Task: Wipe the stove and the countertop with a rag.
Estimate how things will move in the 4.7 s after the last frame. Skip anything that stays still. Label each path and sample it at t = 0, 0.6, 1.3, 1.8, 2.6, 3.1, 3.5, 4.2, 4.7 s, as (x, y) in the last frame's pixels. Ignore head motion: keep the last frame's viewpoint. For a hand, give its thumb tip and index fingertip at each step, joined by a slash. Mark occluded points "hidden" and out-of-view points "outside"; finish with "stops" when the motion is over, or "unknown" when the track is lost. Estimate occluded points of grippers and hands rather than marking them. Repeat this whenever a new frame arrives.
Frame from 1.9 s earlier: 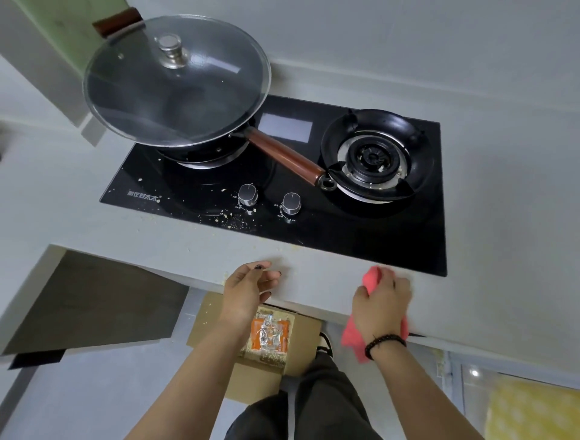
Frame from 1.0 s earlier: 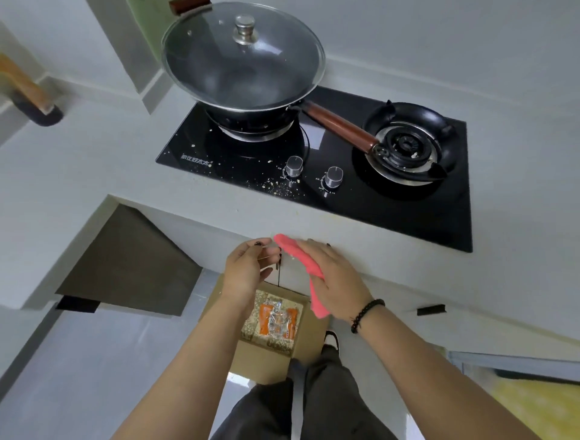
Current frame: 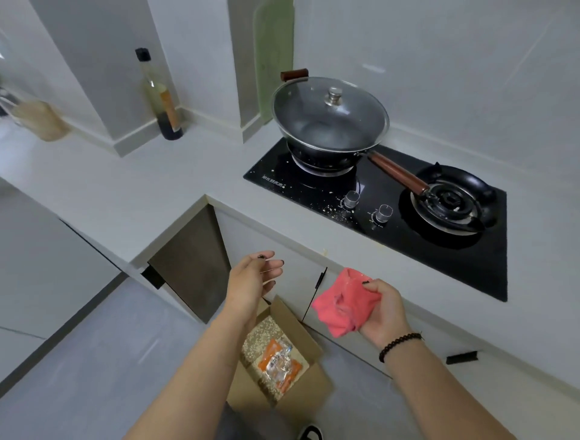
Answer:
pink cleaning rag: (345, 302) (279, 287) (303, 340) (308, 336) (260, 205) (204, 127) (181, 120) (235, 152) (154, 147)
left hand: (260, 261)/(274, 254) (224, 240)/(237, 237) (259, 278)/(274, 274) (265, 277)/(279, 272) (200, 183)/(211, 180) (153, 154)/(162, 151) (153, 152)/(155, 151) (153, 153)/(156, 150) (108, 124)/(113, 117)
right hand: (358, 289)/(354, 283) (280, 289)/(285, 278) (307, 344)/(306, 335) (309, 339)/(310, 324) (260, 192)/(253, 185) (207, 117)/(197, 112) (187, 121)/(177, 112) (231, 162)/(227, 147) (139, 157)/(132, 145)

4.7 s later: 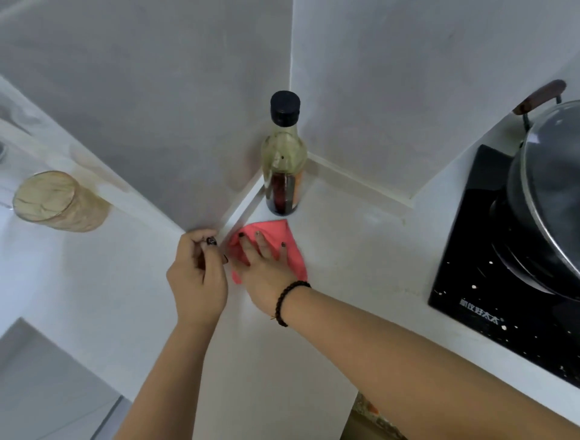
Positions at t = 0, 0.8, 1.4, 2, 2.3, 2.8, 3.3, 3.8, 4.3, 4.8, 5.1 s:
pink cleaning rag: (268, 247) (410, 286) (439, 200) (405, 259) (399, 230) (400, 296) (514, 389) (381, 294) (457, 343) (502, 324) (463, 250)
left hand: (205, 246)/(215, 235) (332, 237)/(342, 231) (355, 237)/(353, 235) (351, 238)/(352, 234) (348, 238)/(351, 232) (349, 238)/(352, 232) (345, 276)/(355, 270) (318, 289)/(328, 281) (354, 303)/(364, 297) (398, 302)/(411, 299) (406, 299)/(409, 294)
right hand: (251, 273)/(230, 245) (396, 306)/(387, 256) (422, 195)/(415, 188) (412, 280)/(383, 251) (403, 255)/(381, 227) (400, 322)/(374, 299) (516, 428)/(478, 393) (384, 312)/(364, 270) (449, 371)/(431, 319) (504, 348)/(511, 301) (450, 275)/(443, 233)

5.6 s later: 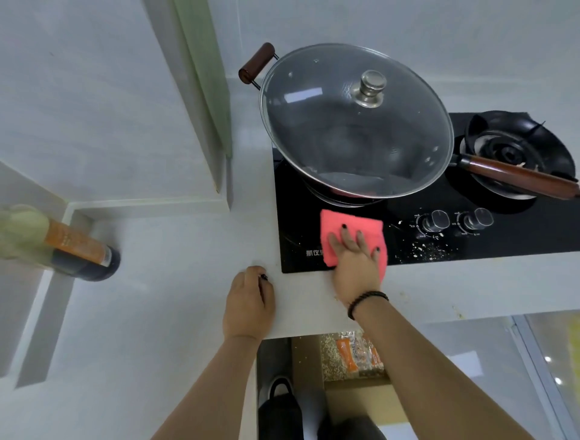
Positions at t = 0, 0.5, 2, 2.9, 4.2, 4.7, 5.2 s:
pink cleaning rag: (353, 239) (288, 222) (346, 285) (401, 287) (575, 285) (499, 285) (471, 298)
left hand: (260, 282)/(263, 276) (259, 279)/(256, 267) (259, 277)/(258, 268) (259, 278)/(258, 268) (389, 279)/(387, 269) (389, 277)/(391, 273) (385, 278)/(388, 274)
right hand: (346, 263)/(332, 227) (285, 246)/(266, 222) (341, 302)/(324, 269) (389, 297)/(384, 269) (578, 279)/(569, 261) (487, 297)/(487, 262) (474, 325)/(450, 298)

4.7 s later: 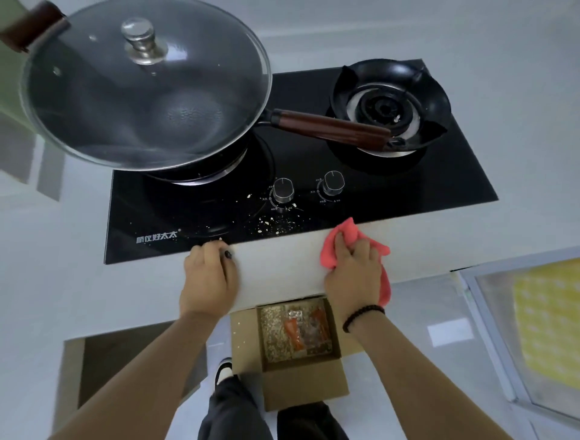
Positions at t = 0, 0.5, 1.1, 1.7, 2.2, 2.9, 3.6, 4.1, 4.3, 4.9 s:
pink cleaning rag: (352, 254) (315, 271) (410, 243) (401, 270) (362, 273) (464, 241) (454, 248) (385, 270) (412, 254) (387, 256)
right hand: (338, 268)/(342, 230) (319, 300)/(290, 273) (396, 241)/(413, 218) (395, 244)/(398, 232) (347, 268)/(345, 234) (484, 213)/(486, 220) (451, 225)/(453, 224) (382, 248)/(380, 229) (413, 236)/(417, 227) (386, 241)/(393, 231)

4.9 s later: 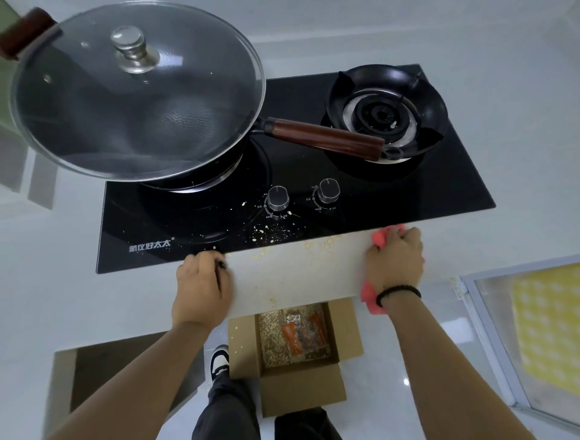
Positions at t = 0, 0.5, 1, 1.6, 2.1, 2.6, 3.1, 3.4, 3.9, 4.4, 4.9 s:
pink cleaning rag: (382, 265) (363, 279) (348, 281) (349, 281) (319, 290) (312, 289) (331, 281) (314, 286) (315, 284) (284, 282) (299, 284)
right hand: (382, 249)/(389, 239) (361, 262)/(362, 239) (344, 266)/(346, 242) (342, 264)/(338, 237) (310, 277)/(311, 250) (304, 279)/(304, 249) (326, 266)/(329, 240) (308, 277)/(306, 248) (310, 266)/(314, 240) (272, 280)/(261, 253) (290, 279)/(292, 251)

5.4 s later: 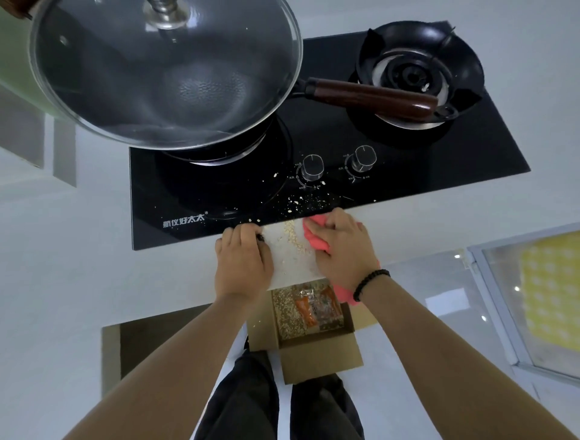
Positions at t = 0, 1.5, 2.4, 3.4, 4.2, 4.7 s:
pink cleaning rag: (326, 249) (273, 274) (278, 265) (300, 238) (372, 239) (396, 280)
left hand: (257, 241)/(258, 235) (227, 230)/(236, 222) (233, 244)/(240, 236) (232, 245)/(239, 238) stops
right hand: (320, 247)/(306, 221) (266, 255)/(289, 225) (274, 249)/(305, 221) (307, 224)/(327, 210) (357, 248)/(357, 220) (406, 260)/(390, 248)

